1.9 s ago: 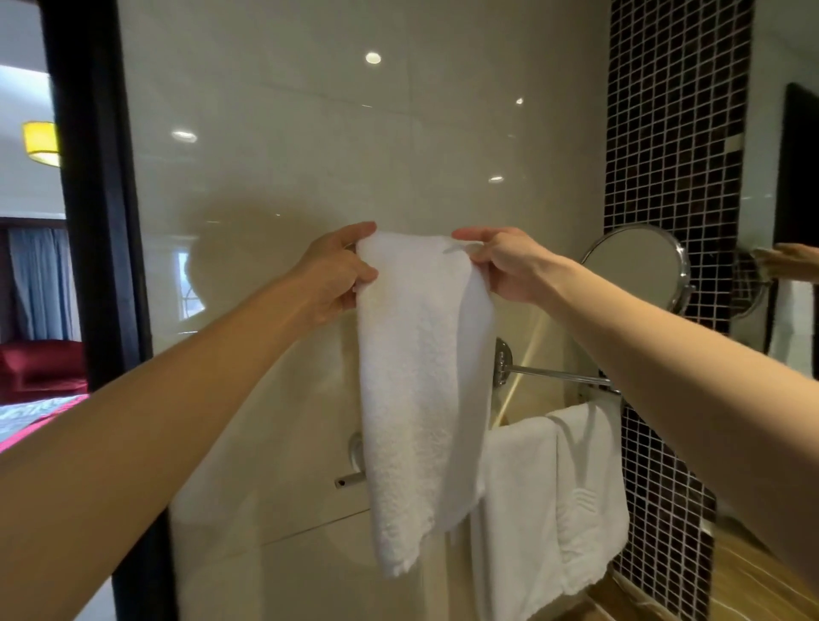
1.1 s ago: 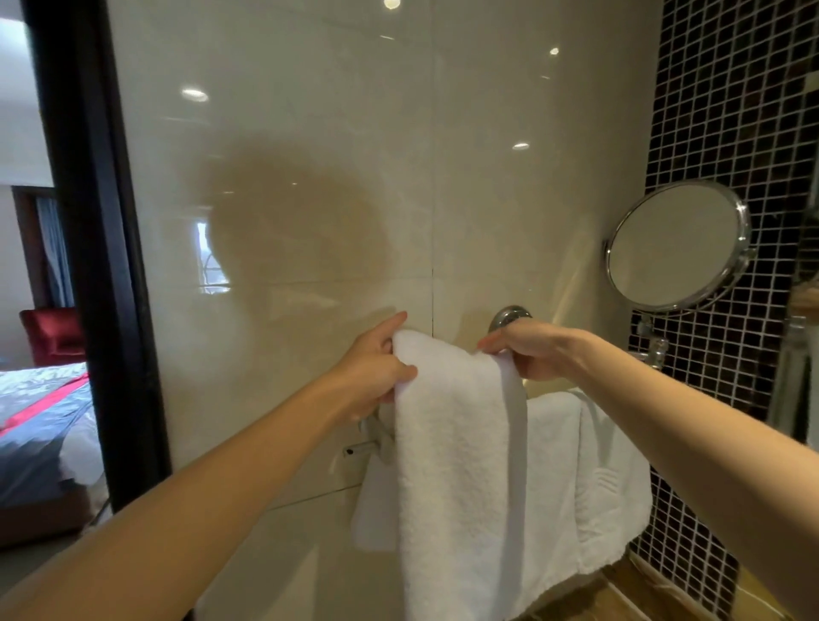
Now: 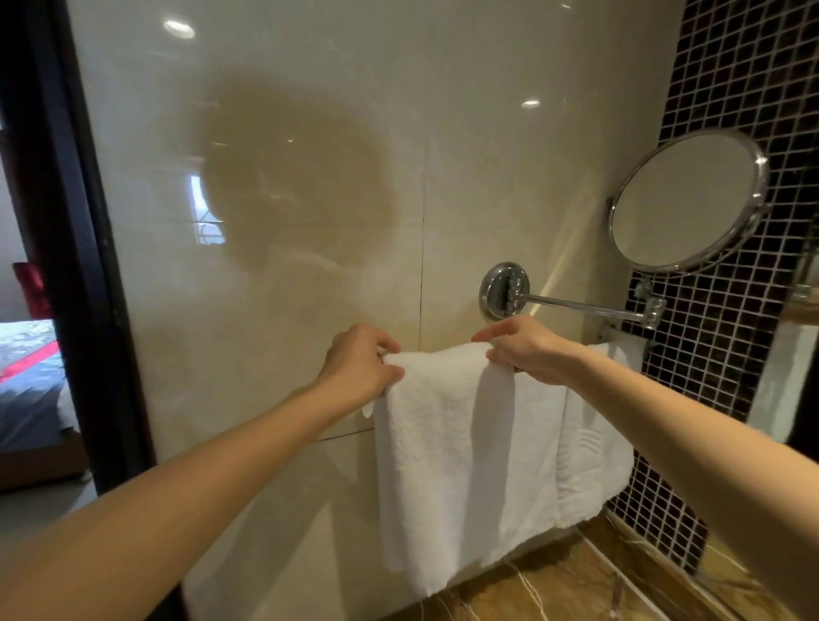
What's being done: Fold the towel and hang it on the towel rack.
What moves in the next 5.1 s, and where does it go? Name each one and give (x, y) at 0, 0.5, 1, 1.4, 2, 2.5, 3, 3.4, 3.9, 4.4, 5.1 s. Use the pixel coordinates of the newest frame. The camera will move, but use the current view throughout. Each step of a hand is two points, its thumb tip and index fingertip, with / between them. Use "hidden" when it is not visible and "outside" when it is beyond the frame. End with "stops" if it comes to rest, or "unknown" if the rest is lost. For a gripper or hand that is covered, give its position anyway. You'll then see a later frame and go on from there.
plain white hand towel: (445, 461) (440, 464) (437, 478) (434, 472) (434, 480) (436, 475) (431, 483) (434, 476) stops
left hand: (398, 369)/(395, 347) (385, 364)/(386, 378) (378, 369)/(386, 375) (431, 388)/(410, 376) (423, 382)/(411, 382) (409, 448)/(405, 428) (391, 489)/(370, 454) (404, 561)/(384, 533) (423, 576)/(398, 564) (405, 593)/(393, 614) (402, 598)/outside
right hand: (490, 353)/(475, 341) (483, 352)/(471, 350) (469, 366)/(464, 363) (451, 377)/(444, 375) (446, 372)/(432, 368) (415, 387)/(416, 382) (412, 388)/(403, 372) (406, 383)/(394, 375) (407, 382)/(394, 370) (410, 382)/(397, 370) (409, 390)/(405, 371)

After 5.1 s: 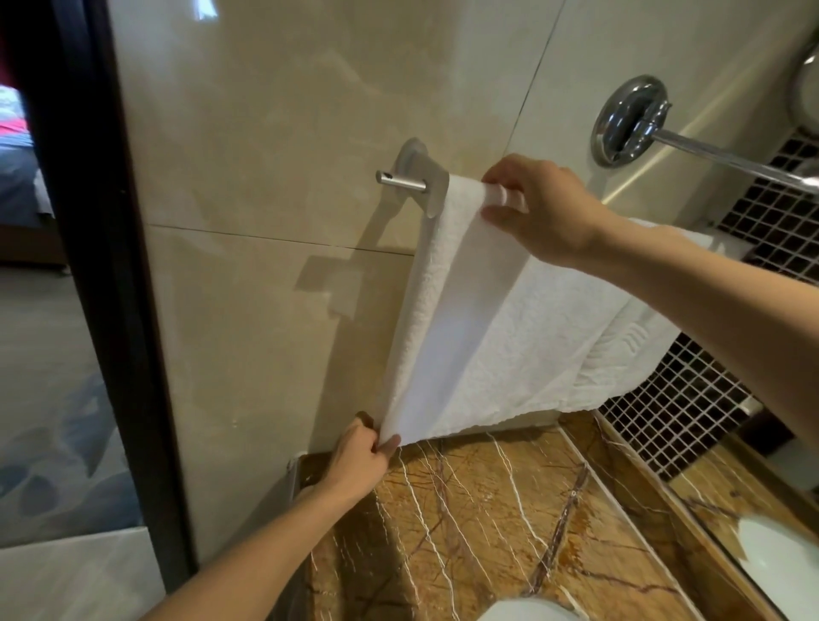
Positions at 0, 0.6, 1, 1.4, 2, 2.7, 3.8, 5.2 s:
left hand: (399, 432)/(383, 460) (407, 434)/(377, 422) (411, 424)/(387, 393) (397, 419)/(382, 403) (397, 418)/(382, 407) (399, 413)/(384, 399) (497, 426)/(482, 427) (610, 211)/(582, 190)
right hand: (486, 204)/(483, 182) (485, 212)/(476, 191) (485, 212)/(475, 199) (483, 216)/(479, 186) (490, 197)/(476, 185) (495, 198)/(484, 186) (614, 227)/(599, 208) (613, 229)/(598, 219)

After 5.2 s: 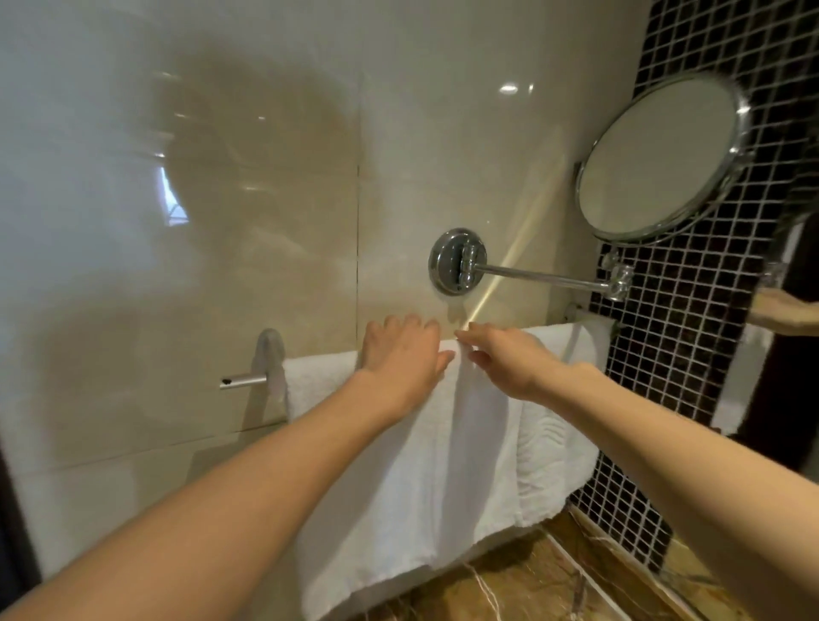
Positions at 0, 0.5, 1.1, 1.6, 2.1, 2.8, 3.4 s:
plain white hand towel: (377, 474) (367, 483) (366, 488) (370, 501) stops
left hand: (450, 344)/(429, 328) (445, 355)/(419, 346) (453, 356)/(422, 347) (454, 354)/(438, 342) (547, 340)/(527, 328) (551, 348)/(523, 326) (471, 349)/(438, 341)
right hand: (470, 350)/(461, 342) (477, 345)/(471, 350) (476, 344)/(472, 350) (559, 343)/(535, 317) (578, 346)/(544, 321) (569, 358)/(546, 325) (505, 365)/(472, 337)

